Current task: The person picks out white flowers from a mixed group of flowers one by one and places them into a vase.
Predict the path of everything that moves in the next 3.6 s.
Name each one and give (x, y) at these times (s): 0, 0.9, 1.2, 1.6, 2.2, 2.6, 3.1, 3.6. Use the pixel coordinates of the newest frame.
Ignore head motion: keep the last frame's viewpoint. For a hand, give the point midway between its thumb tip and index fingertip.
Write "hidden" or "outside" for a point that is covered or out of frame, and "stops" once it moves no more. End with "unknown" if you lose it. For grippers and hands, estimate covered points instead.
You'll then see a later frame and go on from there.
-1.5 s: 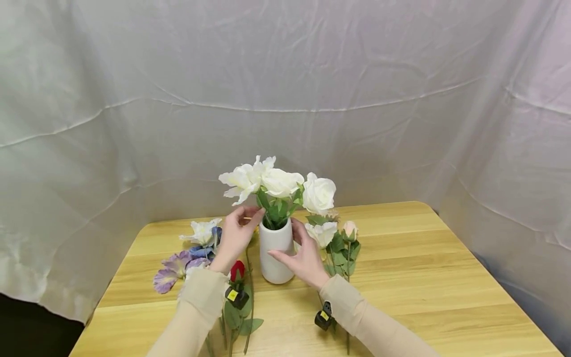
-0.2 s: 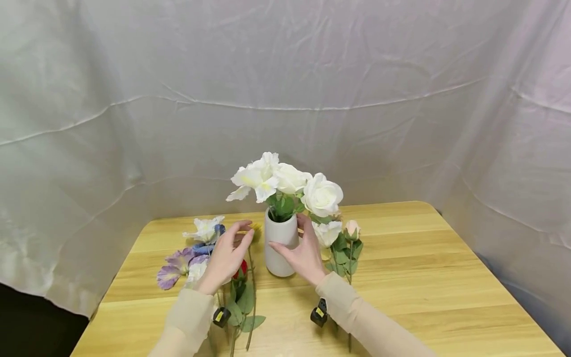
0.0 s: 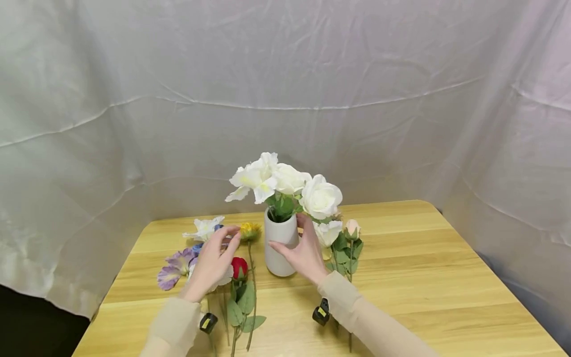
white iris: (220, 276) (220, 276) (220, 276) (209, 277) (208, 269) (200, 252) (188, 232) (185, 208)
left hand: (242, 232) (207, 276) (214, 298) (220, 328) (217, 327) (213, 304) (207, 276) (216, 251)
right hand: (284, 227) (271, 268) (262, 278) (257, 286) (258, 286) (263, 282) (281, 272) (300, 256)

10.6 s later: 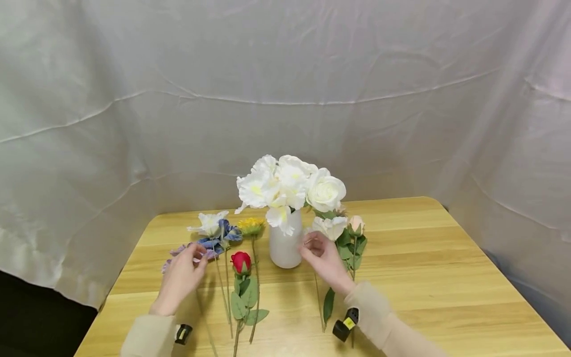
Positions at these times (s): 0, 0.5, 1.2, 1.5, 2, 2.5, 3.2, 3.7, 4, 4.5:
white iris: (209, 223) (209, 223) (209, 223) (210, 222) (211, 223) (211, 220) (200, 206) (186, 180) (181, 166) (188, 166)
left hand: (210, 255) (220, 259) (226, 261) (225, 259) (219, 251) (223, 251) (217, 243) (213, 224) (215, 216) (229, 217)
right hand: (301, 243) (276, 264) (275, 268) (277, 269) (279, 269) (282, 268) (296, 253) (306, 237) (300, 229) (297, 228)

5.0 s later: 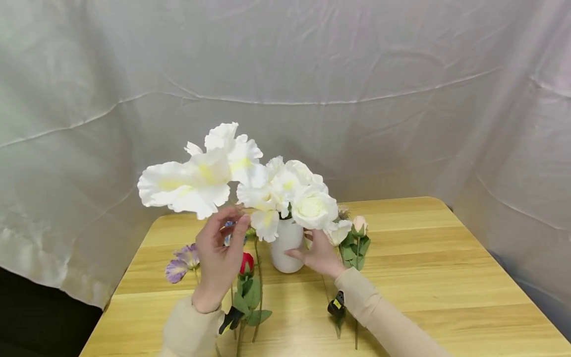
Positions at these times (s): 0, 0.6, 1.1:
white iris: hidden (186, 214) (177, 192)

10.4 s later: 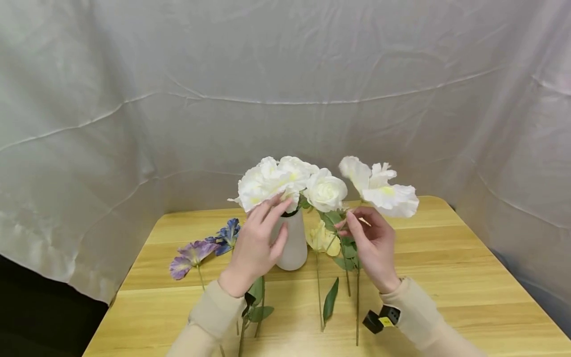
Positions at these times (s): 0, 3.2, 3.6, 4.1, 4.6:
white iris: (272, 185) (260, 185) (259, 185) (264, 190) (265, 192)
white iris: (379, 189) (309, 198) (303, 199) hidden hidden
left hand: (291, 211) (283, 214) (279, 219) (275, 221) (271, 226)
right hand: (350, 217) (305, 198) (292, 205) unknown

